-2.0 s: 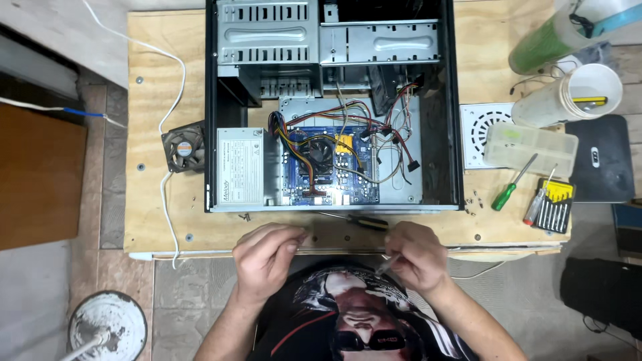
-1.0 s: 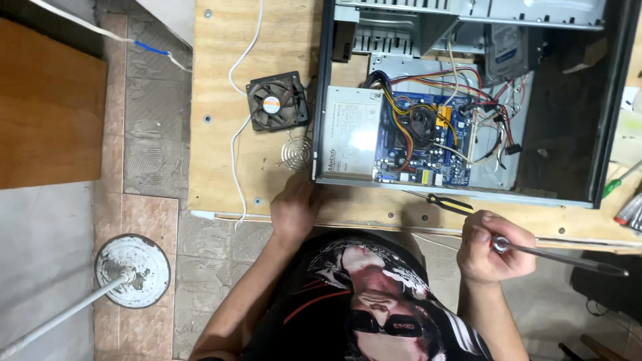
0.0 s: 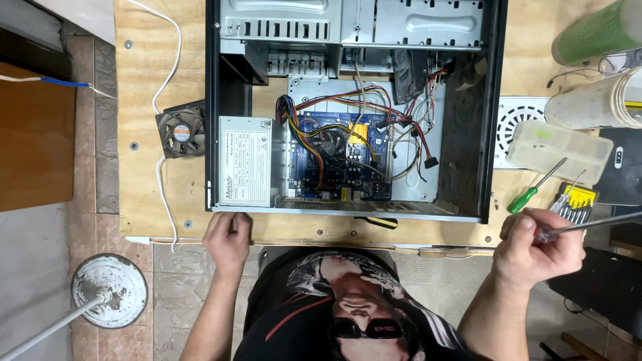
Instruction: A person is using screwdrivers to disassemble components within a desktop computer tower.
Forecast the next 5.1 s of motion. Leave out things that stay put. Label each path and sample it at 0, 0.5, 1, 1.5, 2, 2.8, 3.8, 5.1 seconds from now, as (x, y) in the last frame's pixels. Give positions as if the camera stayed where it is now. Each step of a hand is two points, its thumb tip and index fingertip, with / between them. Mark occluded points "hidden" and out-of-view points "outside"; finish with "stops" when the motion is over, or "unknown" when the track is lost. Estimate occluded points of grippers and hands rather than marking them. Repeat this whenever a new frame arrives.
long screwdriver with red handle: (572, 229) (542, 253) (522, 247) (527, 251) (525, 200) (499, 193) (509, 188) (475, 260)
open black computer tower case: (351, 92) (351, 92) (351, 92) (351, 92) (351, 92) (342, 94) (349, 88) (349, 122)
left hand: (236, 213)/(240, 223) (243, 213)/(243, 214) (250, 211)/(249, 212) (250, 208)/(250, 200) (389, 134)/(366, 78) (419, 90)/(393, 15) (411, 88)/(394, 25) (193, 202)/(195, 193)
right hand: (527, 217)/(526, 213) (500, 245)/(505, 229) (486, 247)/(506, 250) (493, 254)/(507, 257) (502, 204)/(515, 189) (483, 197)/(487, 185) (489, 197)/(496, 185) (460, 235)/(461, 221)

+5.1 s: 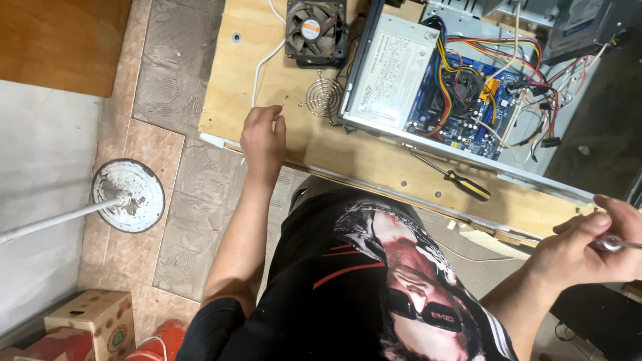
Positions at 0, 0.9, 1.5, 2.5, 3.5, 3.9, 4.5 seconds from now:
long screwdriver with red handle: (618, 244) (618, 252) outside (624, 238) hidden hidden outside
left hand: (278, 118)/(282, 109) (292, 99)/(293, 97) (285, 76)/(287, 71) (299, 121)/(302, 108) (268, 111)/(271, 96) (287, 107)/(291, 102) (344, 102)/(336, 69)
right hand: (613, 214)/(608, 201) (606, 224)/(600, 212) (628, 223)/(616, 215) (613, 216)/(605, 208) (635, 217)/(610, 226) outside/(637, 220) (635, 213)/outside

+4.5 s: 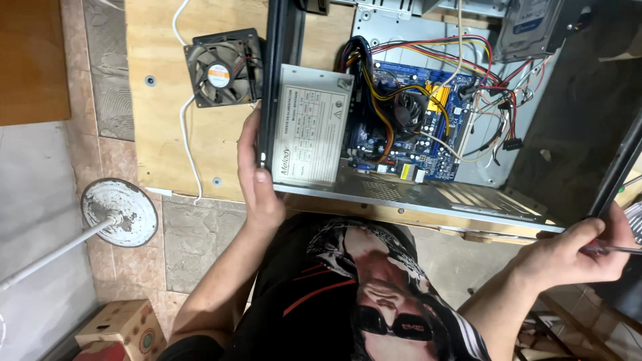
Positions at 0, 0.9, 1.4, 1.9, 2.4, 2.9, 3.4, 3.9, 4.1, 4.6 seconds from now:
long screwdriver with red handle: (612, 250) (625, 242) outside outside (632, 331) (588, 264) (597, 288) (638, 300) outside (619, 265)
open black computer tower case: (451, 80) (455, 97) (435, 97) (418, 81) (403, 74) (441, 89) (456, 83) (478, 84) (488, 79) (488, 79)
left hand: (258, 173)/(255, 118) (272, 164)/(266, 111) (280, 172)/(256, 147) (275, 153)/(258, 123) (263, 148)/(242, 117) (276, 152)/(262, 113) (283, 161)/(269, 115) (267, 166)/(264, 137) (317, 155)/(309, 144) (554, 59)/(495, 44)
right hand: (600, 226)/(614, 206) (615, 218)/(629, 203) (624, 279)/(629, 262) outside (593, 284)/(639, 271) (542, 247)/(581, 211) (542, 251)/(573, 220) (619, 244)/(623, 231) (641, 225)/(635, 212) (619, 220)/(606, 207)

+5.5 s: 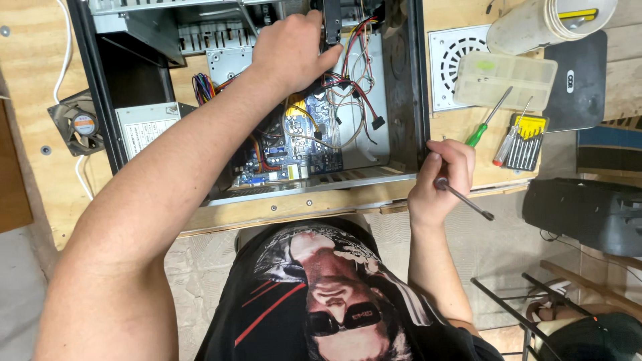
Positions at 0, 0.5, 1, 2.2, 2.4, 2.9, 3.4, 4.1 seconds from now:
long screwdriver with red handle: (457, 195) (448, 201) (469, 174) (468, 200) (467, 200) (467, 198) (464, 183) (464, 187)
open black computer tower case: (256, 60) (256, 60) (256, 60) (260, 64) (261, 67) (274, 78) (272, 68) (277, 70)
left hand: (340, 47)/(311, 36) (245, 83)/(247, 81) (170, 219)/(97, 153) (182, 225)/(120, 171) (178, 222)/(128, 163) (125, 236)/(105, 156) (299, 72)/(299, 68) (379, 114)/(381, 113)
right hand: (441, 152)/(431, 145) (434, 163)/(433, 149) (433, 170)/(454, 149) (444, 189)/(464, 167) (446, 188)/(464, 166) (445, 178)/(458, 153) (440, 172)/(448, 147) (436, 175)/(443, 150)

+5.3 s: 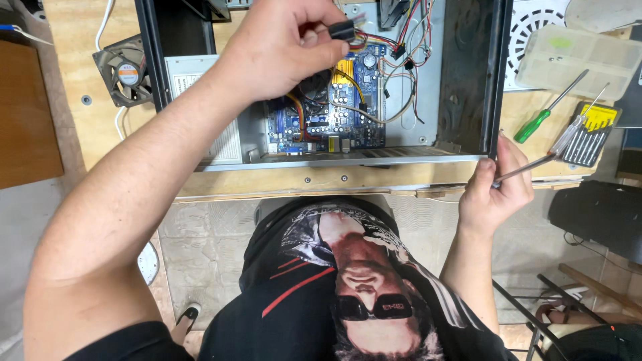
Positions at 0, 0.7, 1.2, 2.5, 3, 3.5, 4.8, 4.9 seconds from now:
long screwdriver with red handle: (517, 171) (522, 169) (517, 170) (506, 179) (505, 177) (506, 175) (511, 170) (504, 169)
open black computer tower case: (326, 45) (330, 37) (332, 35) (330, 51) (326, 52) (325, 51) (329, 76) (327, 76)
power cable with black SATA connector: (341, 31) (394, 101) (409, 114) (386, 48) (381, 50) (379, 46) hidden hidden
left hand: (348, 51)/(344, 46) (395, 110)/(383, 104) (405, 114)/(413, 106) (387, 56)/(374, 65) (384, 59)/(374, 68) (378, 58)/(383, 54) (373, 44)/(368, 51) (375, 45)/(370, 52)
right hand: (490, 160)/(498, 140) (491, 156)/(500, 136) (486, 153)/(495, 136) (480, 163)/(486, 142) stops

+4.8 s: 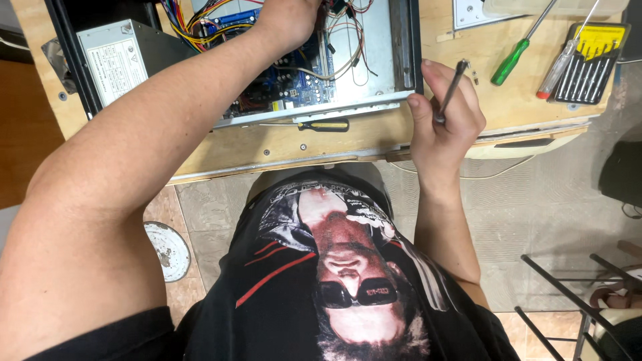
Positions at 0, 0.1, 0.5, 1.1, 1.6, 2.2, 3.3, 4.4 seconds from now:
long screwdriver with red handle: (448, 96) (443, 97) (434, 94) (439, 97) (444, 99) (446, 101) (442, 106) (448, 105)
open black computer tower case: (233, 20) (235, 22) (235, 20) (225, 9) (224, 1) stops
left hand: outside/(315, 2) outside/(317, 2) outside outside outside/(310, 14) outside outside outside

